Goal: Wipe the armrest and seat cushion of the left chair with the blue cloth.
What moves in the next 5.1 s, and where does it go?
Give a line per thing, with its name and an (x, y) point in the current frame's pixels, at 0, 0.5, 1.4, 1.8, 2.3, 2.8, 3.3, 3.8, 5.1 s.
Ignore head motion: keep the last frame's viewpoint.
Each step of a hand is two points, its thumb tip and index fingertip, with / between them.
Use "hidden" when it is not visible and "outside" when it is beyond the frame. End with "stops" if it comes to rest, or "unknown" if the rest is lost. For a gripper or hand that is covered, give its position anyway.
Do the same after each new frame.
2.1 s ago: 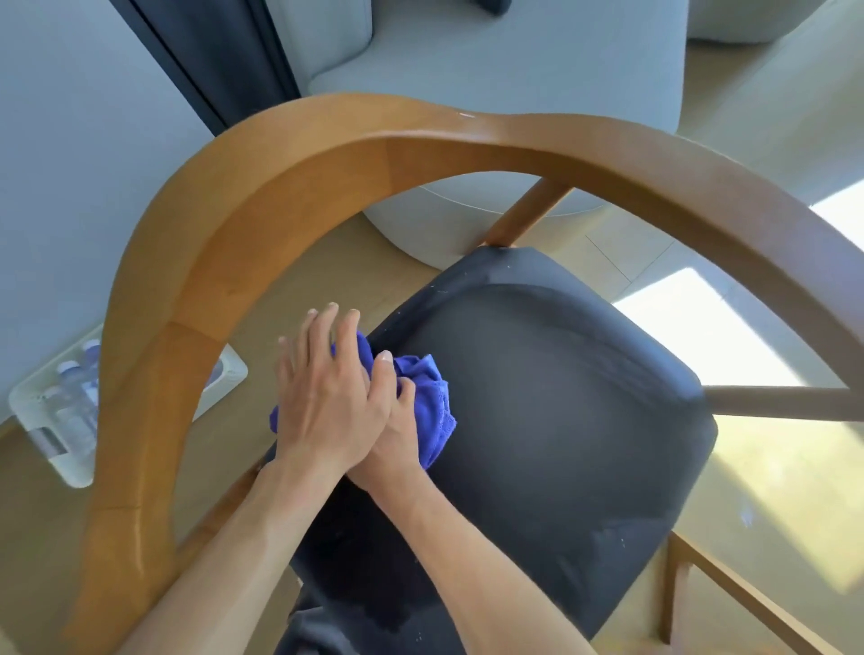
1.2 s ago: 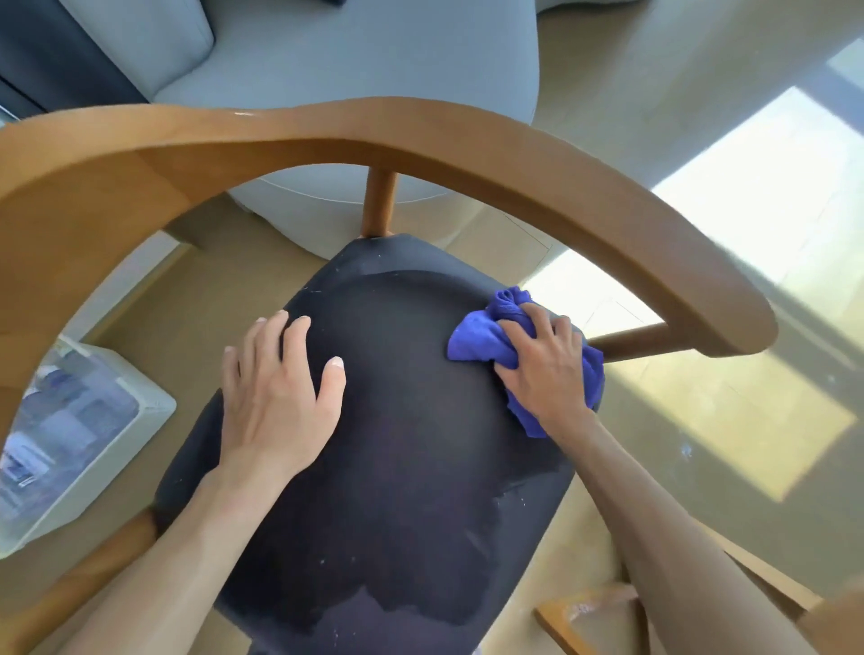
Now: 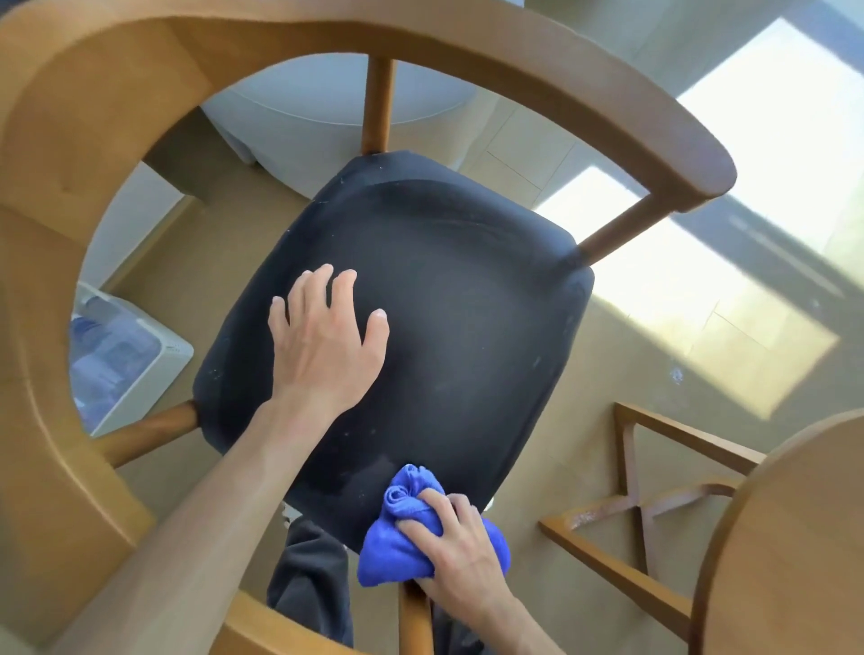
blue cloth: (421, 533) (424, 518) (381, 504) (360, 485) (300, 341) (360, 186) (341, 195) (255, 319) (437, 438)
left hand: (373, 311)/(346, 273) (374, 334)/(340, 299) (239, 432)/(193, 393) (247, 375)/(205, 345) (224, 344)/(185, 327) (250, 326)/(210, 312) (233, 330)/(195, 318) (174, 342)/(132, 330) (285, 367)/(250, 334)
right hand: (423, 557)/(405, 531) (431, 543)/(410, 520) (373, 546)/(348, 510) (343, 514)/(320, 500) (265, 371)/(261, 355) (334, 188)/(340, 164) (302, 193)/(326, 178) (210, 353)/(219, 333) (452, 455)/(424, 450)

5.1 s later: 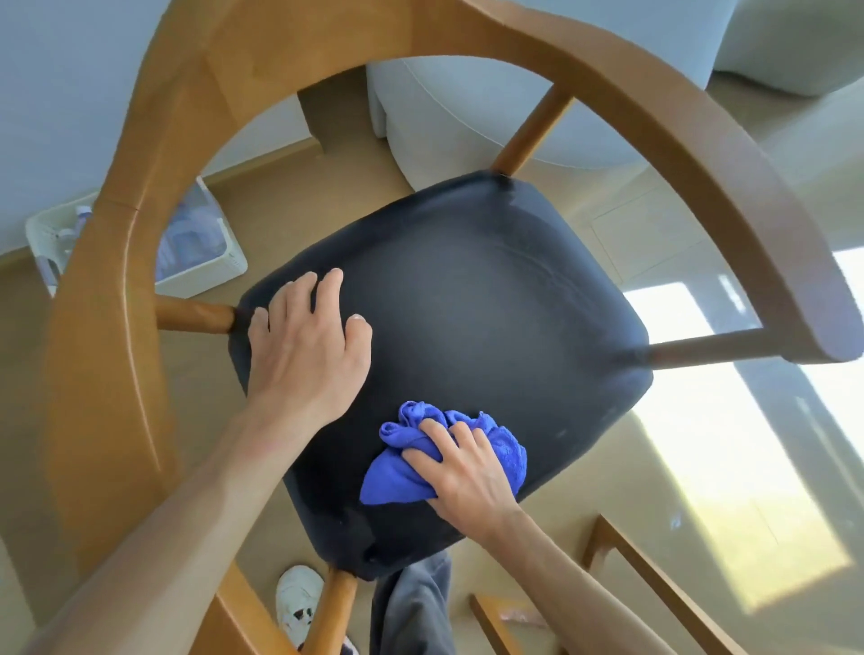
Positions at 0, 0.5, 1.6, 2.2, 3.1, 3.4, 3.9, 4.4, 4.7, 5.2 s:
blue cloth: (435, 455) (618, 372) (378, 545) (343, 468) (477, 286) (615, 313) (588, 273) (504, 208) (447, 283) (380, 445)
left hand: (346, 313)/(329, 269) (408, 287)/(392, 243) (297, 321)/(281, 263) (281, 310)/(262, 257) (342, 253)/(324, 208) (412, 234)/(397, 191) (393, 239)/(380, 198) (353, 239)/(336, 201) (337, 245)/(320, 205) (330, 287)/(318, 238)
right hand: (440, 479)/(418, 460) (594, 375)/(615, 354) (355, 595)/(345, 551) (280, 490)/(284, 476) (466, 274)/(475, 264) (614, 286)/(638, 282) (582, 252)/(605, 249) (475, 210)/(495, 194) (425, 296)/(432, 273) (362, 479)/(352, 443)

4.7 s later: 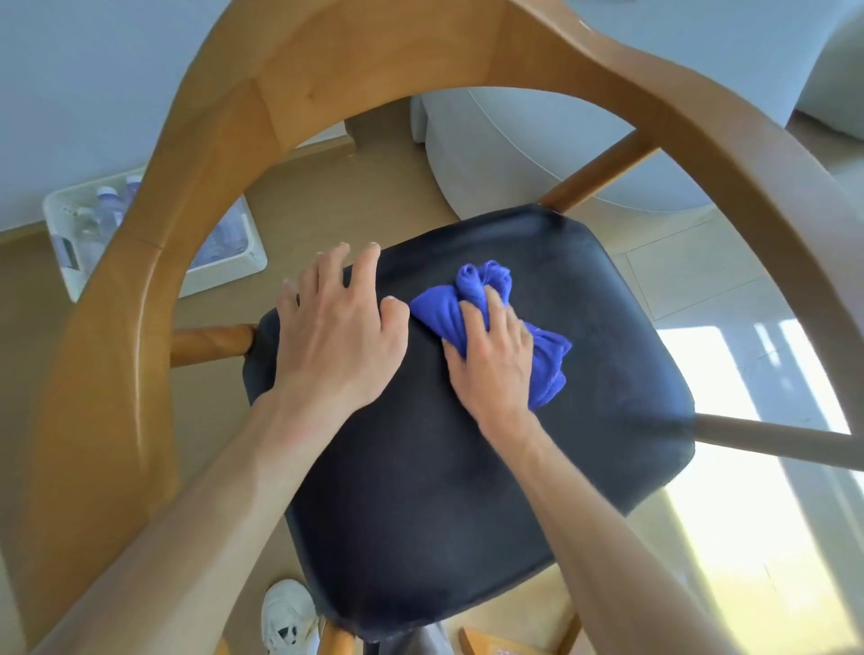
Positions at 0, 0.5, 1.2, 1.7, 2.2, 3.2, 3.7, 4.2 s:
blue cloth: (486, 331) (396, 501) (430, 486) (443, 434) (381, 546) (387, 643) (442, 636) (681, 528)
left hand: (380, 296)/(364, 245) (372, 359)/(360, 288) (356, 378)/(342, 306) (352, 380)/(336, 309) (391, 421)/(383, 344) (499, 614)/(513, 526) (547, 608)/(563, 527) (570, 544)/(584, 471)
right hand: (461, 342)/(471, 316) (372, 537)/(366, 497) (423, 523)/(414, 473) (382, 448)/(384, 407) (339, 582)/(339, 539) outside (432, 644)/(467, 644) (684, 526)/(708, 521)

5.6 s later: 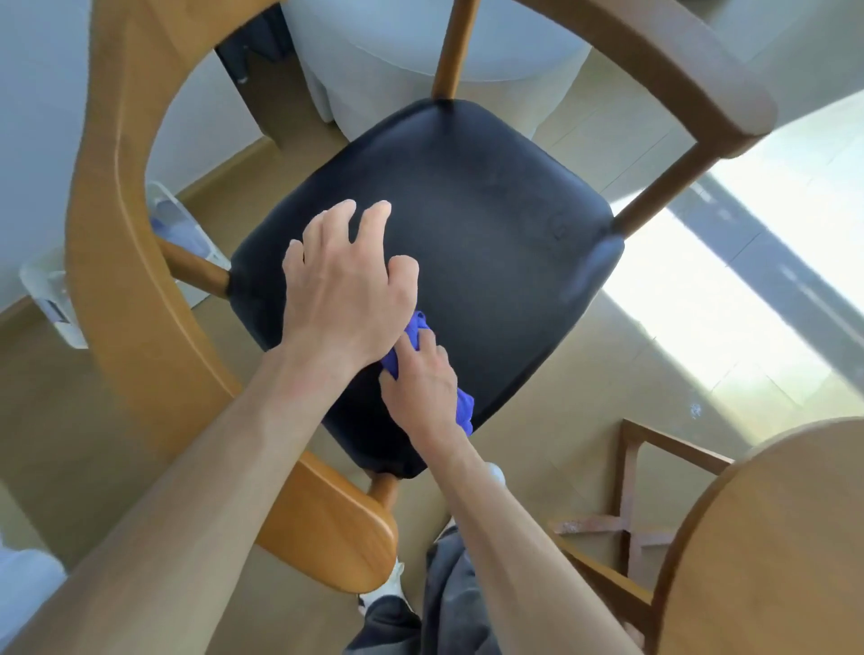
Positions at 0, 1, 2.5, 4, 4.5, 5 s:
blue cloth: (424, 367) (566, 304) (437, 426) (452, 135) (317, 200) (341, 192)
left hand: (393, 256)/(377, 200) (482, 150)/(468, 102) (429, 193)/(416, 139) (315, 157)/(296, 126) (255, 159)/(231, 132) (284, 133)/(263, 115)
right hand: (395, 367)/(395, 338) (577, 295)/(591, 273) (442, 445)/(438, 409) (449, 107)/(465, 98) (273, 211)/(269, 188) (324, 183)/(304, 157)

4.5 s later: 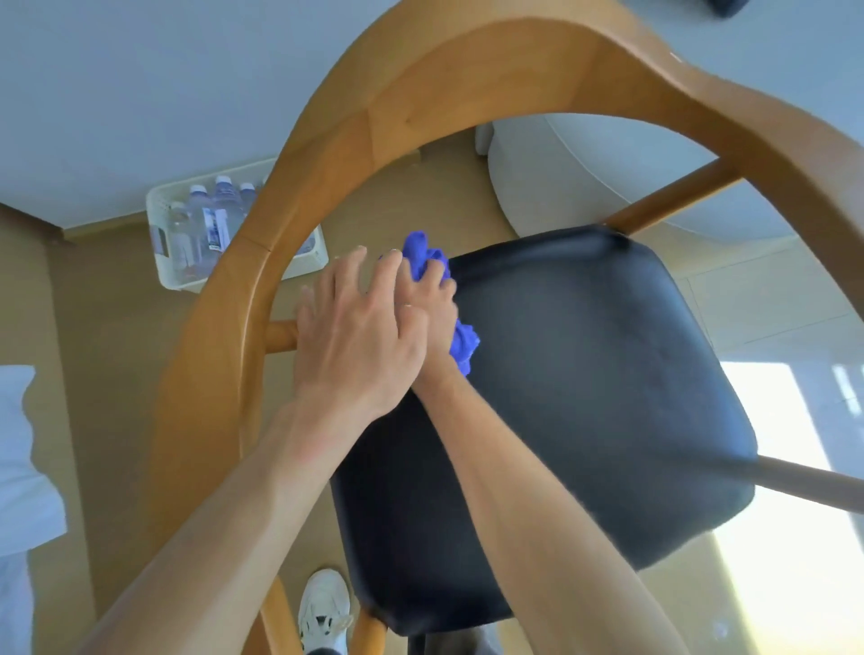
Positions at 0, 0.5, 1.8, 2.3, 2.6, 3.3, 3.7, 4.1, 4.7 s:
blue cloth: (439, 304) (467, 310) outside outside outside (644, 47) (397, 23) (255, 283) (188, 467)
left hand: (400, 301)/(387, 248) (443, 290)/(429, 244) outside outside (814, 204)/(752, 121) (504, 36)/outside (270, 26)/outside outside/(3, 49) outside
right hand: (390, 299)/(397, 271) (454, 296)/(447, 256) outside outside outside outside (334, 9)/outside (137, 282)/(131, 254) (77, 427)/(58, 377)

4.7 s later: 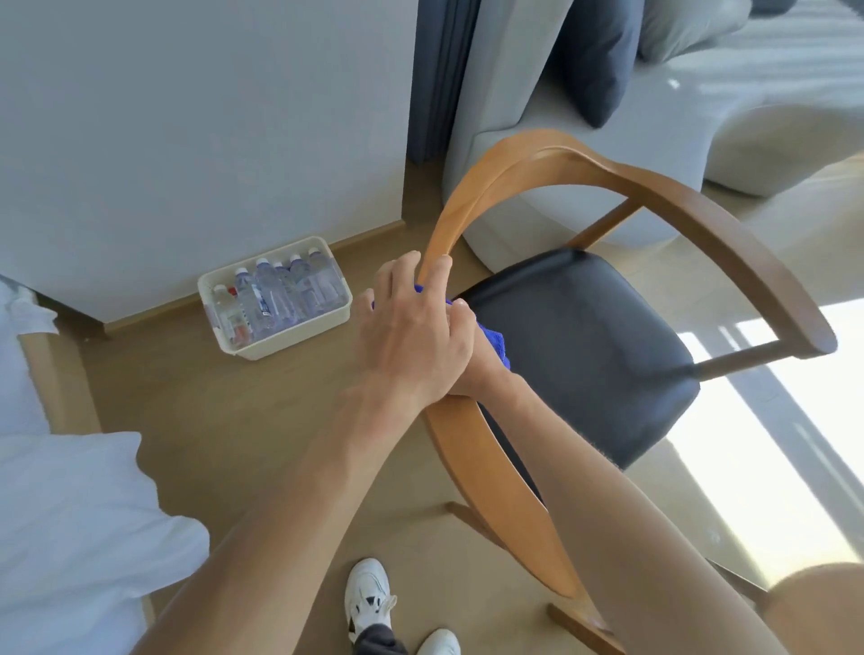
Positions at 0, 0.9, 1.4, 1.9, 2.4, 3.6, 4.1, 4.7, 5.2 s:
blue cloth: (479, 344) (567, 595) (543, 569) (486, 486) (456, 443) (453, 443) (444, 441) (420, 371) (419, 319)
left hand: (450, 296)/(440, 254) (576, 493)/(556, 426) (486, 468)/(472, 413) (431, 445)/(426, 398) (443, 425)/(436, 418) (460, 437)/(407, 396) (440, 423)/(415, 412) (422, 348)/(405, 335) (427, 296)/(418, 276)
right hand: (412, 344)/(405, 319) (546, 630)/(520, 597) (521, 591)/(491, 557) (436, 492)/(437, 452) (459, 412)/(470, 383) (561, 518)/(550, 542) (540, 485)/(526, 521) (513, 446)/(501, 482) (483, 381)/(466, 416)

